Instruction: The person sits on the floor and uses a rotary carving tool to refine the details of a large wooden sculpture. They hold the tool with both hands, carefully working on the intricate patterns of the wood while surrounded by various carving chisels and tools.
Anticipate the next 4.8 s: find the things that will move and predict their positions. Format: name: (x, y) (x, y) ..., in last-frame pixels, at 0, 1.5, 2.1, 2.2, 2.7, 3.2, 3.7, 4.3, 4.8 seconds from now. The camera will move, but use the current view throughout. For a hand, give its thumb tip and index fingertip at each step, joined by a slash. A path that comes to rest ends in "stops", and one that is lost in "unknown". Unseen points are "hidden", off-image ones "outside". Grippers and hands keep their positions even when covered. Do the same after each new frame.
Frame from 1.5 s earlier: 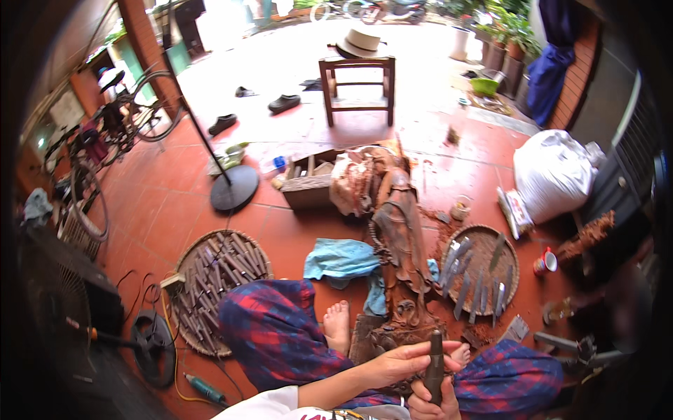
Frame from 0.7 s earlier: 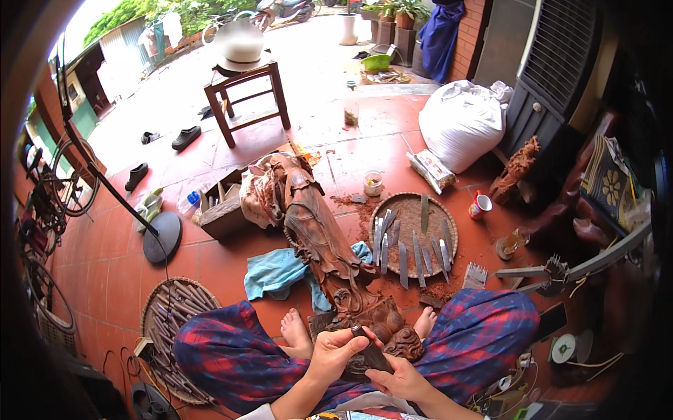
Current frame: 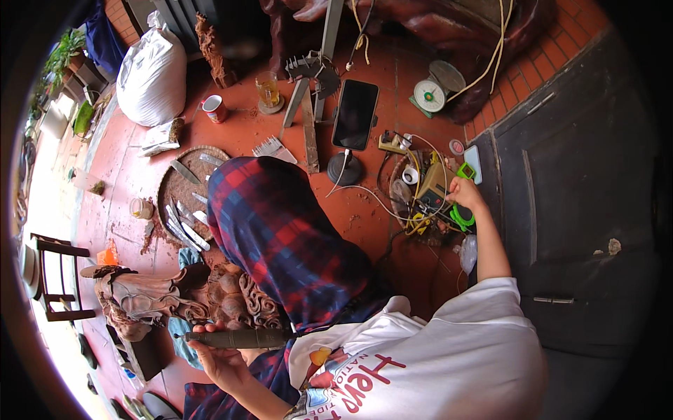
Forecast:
dark gray corded rotary carving tool: (240, 339) (111, 392) (145, 346) (144, 346) (141, 343) (144, 339) (140, 336) (142, 331) (145, 330)
left hand: (187, 347)/(196, 328) (80, 382)/(85, 370) (135, 339)/(138, 330) (132, 336)/(138, 325) (142, 317)/(127, 318) (143, 310)/(133, 311) (136, 307)/(126, 312) (137, 303)/(128, 308) (142, 302)/(132, 305)
right hand: (446, 197)/(453, 191) (133, 404)/(125, 415) (155, 368)/(148, 359) (154, 364)/(149, 359) (143, 357)/(141, 353) (150, 350)/(145, 346) (147, 350)/(143, 346) (148, 348)/(145, 342) (151, 345)/(147, 340)

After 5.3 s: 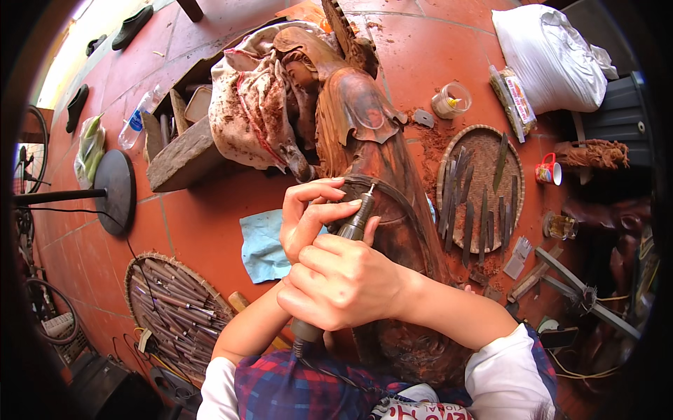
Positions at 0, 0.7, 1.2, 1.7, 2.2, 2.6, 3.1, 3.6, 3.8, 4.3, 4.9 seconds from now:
dark gray corded rotary carving tool: (333, 269) (361, 290) (327, 265) (347, 278) (337, 269) (349, 279) (341, 275) (344, 277) (357, 284) (359, 286) (360, 290)
left hand: (382, 223)/(360, 201) (406, 249)/(389, 226) (378, 219)/(352, 198) (400, 242)/(374, 212) (385, 227)/(361, 205) (400, 240)/(376, 211) (391, 229)/(368, 205) (392, 234)/(368, 212) (398, 237)/(376, 217) (403, 243)/(382, 219) (406, 256)/(387, 229)
right hand: (301, 291)/(315, 287) (335, 305)/(339, 302) (301, 289)/(307, 284) (317, 296)/(330, 291) (304, 292)/(316, 285) (322, 300)/(332, 293) (314, 294)/(319, 292) (313, 299)/(325, 295) (320, 299)/(333, 301) (326, 307)/(340, 301) (328, 311)/(340, 303)

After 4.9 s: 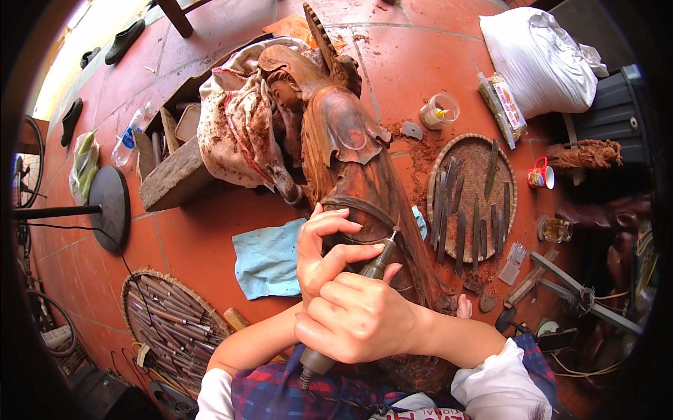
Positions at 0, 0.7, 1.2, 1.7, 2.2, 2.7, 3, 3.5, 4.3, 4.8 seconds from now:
dark gray corded rotary carving tool: (349, 308) (320, 289) (346, 308) (337, 297) (329, 290) (349, 312) (331, 294) (342, 304) (326, 293) (348, 311)
left hand: (395, 272)/(374, 248) (375, 247)/(345, 224) (397, 270)/(373, 245) (388, 258)/(363, 234) (379, 249)/(352, 229) (395, 273)/(374, 250) (383, 255)/(360, 230) (392, 267)/(371, 240) (379, 254)/(352, 231) (398, 280)/(377, 254)
right hand: (318, 329)/(330, 321) (290, 315)/(299, 304) (318, 325)/(327, 320) (306, 319)/(319, 310) (300, 312)/(308, 306) (317, 327)/(328, 320) (301, 315)/(310, 306) (315, 321)/(324, 317) (300, 311)/(309, 307) (316, 326)/(330, 319)

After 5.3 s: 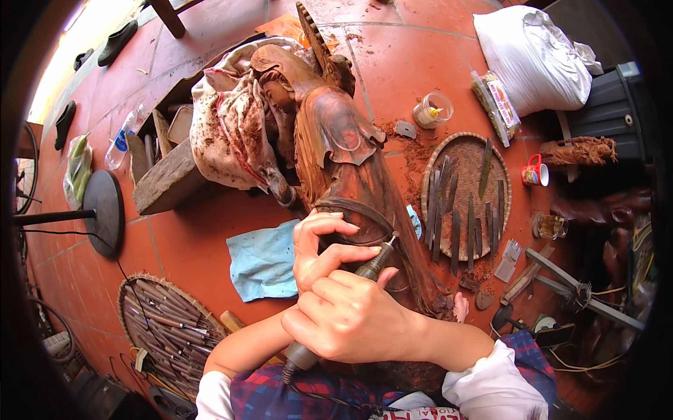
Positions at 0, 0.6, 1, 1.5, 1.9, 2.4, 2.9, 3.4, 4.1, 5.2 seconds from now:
dark gray corded rotary carving tool: (340, 309) (342, 311) (337, 304) (335, 304) (334, 303) (325, 293) (325, 292) (333, 302) (341, 310) (333, 302)
left hand: (388, 278)/(368, 253) (386, 284)/(370, 257) (380, 276)/(363, 250) (384, 278)/(366, 254) (384, 279)/(365, 252) (386, 281)/(362, 244) (379, 274)/(359, 240) (389, 281)/(367, 250) (392, 281)/(374, 250) (388, 279)/(363, 244)
right hand: (305, 324)/(316, 315) (311, 323)/(318, 319) (306, 319)/(314, 315) (305, 318)/(312, 314) (306, 319)/(312, 314) (294, 310)/(303, 304) (296, 309)/(304, 304) (303, 315)/(309, 310) (309, 321)/(318, 316) (306, 317)/(308, 310)

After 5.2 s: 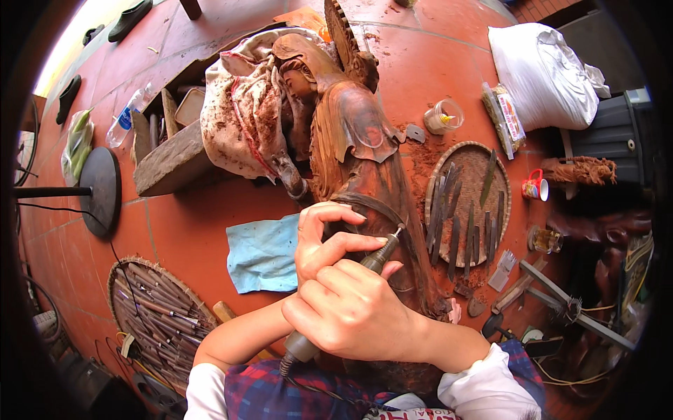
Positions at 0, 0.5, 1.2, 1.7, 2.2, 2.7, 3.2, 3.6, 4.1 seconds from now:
dark gray corded rotary carving tool: (341, 299) (331, 287) (348, 315) (349, 304) (341, 295) (349, 333) (366, 391) (381, 398) (400, 373)
left hand: (395, 278)/(375, 242) (388, 256)/(366, 225) (399, 287)/(384, 256) (400, 277)/(385, 245) (393, 270)/(374, 235) (392, 300)/(384, 277) (352, 342)/(364, 346) (363, 367)/(380, 373) (375, 329)/(355, 332)
right hand: (312, 313)/(316, 306) (302, 304)/(307, 298) (318, 327)/(329, 323) (319, 316)/(326, 311) (314, 312)/(317, 306) (322, 352)/(323, 349) (332, 391)/(340, 398) (343, 382)/(370, 382) (370, 370)/(387, 365)

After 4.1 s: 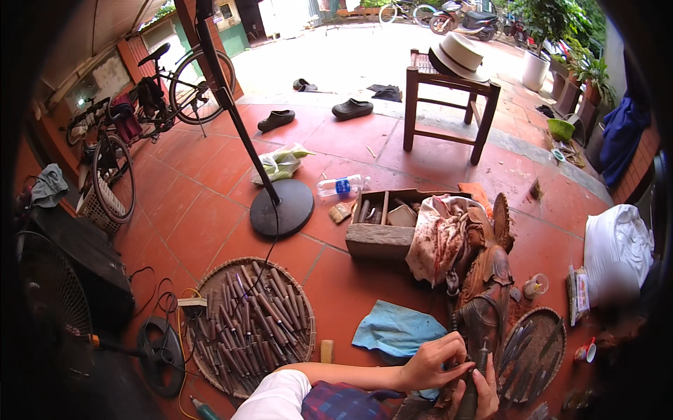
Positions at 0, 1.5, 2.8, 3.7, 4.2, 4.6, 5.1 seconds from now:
dark gray corded rotary carving tool: (472, 392) (454, 352) (457, 337) (462, 340) (465, 354) (465, 351) (466, 347)
left hand: (466, 365)/(459, 359) (472, 341)/(476, 324) (479, 327)/(481, 311) (481, 334)/(484, 316) (482, 345)/(486, 329) (484, 342)/(486, 326) (483, 337)/(486, 321)
right hand: (460, 378)/(476, 368) (430, 358)/(442, 358) (437, 340)/(445, 340) (441, 344)/(454, 343) (436, 355)/(456, 355) (435, 353)/(456, 353) (437, 349)/(455, 348)

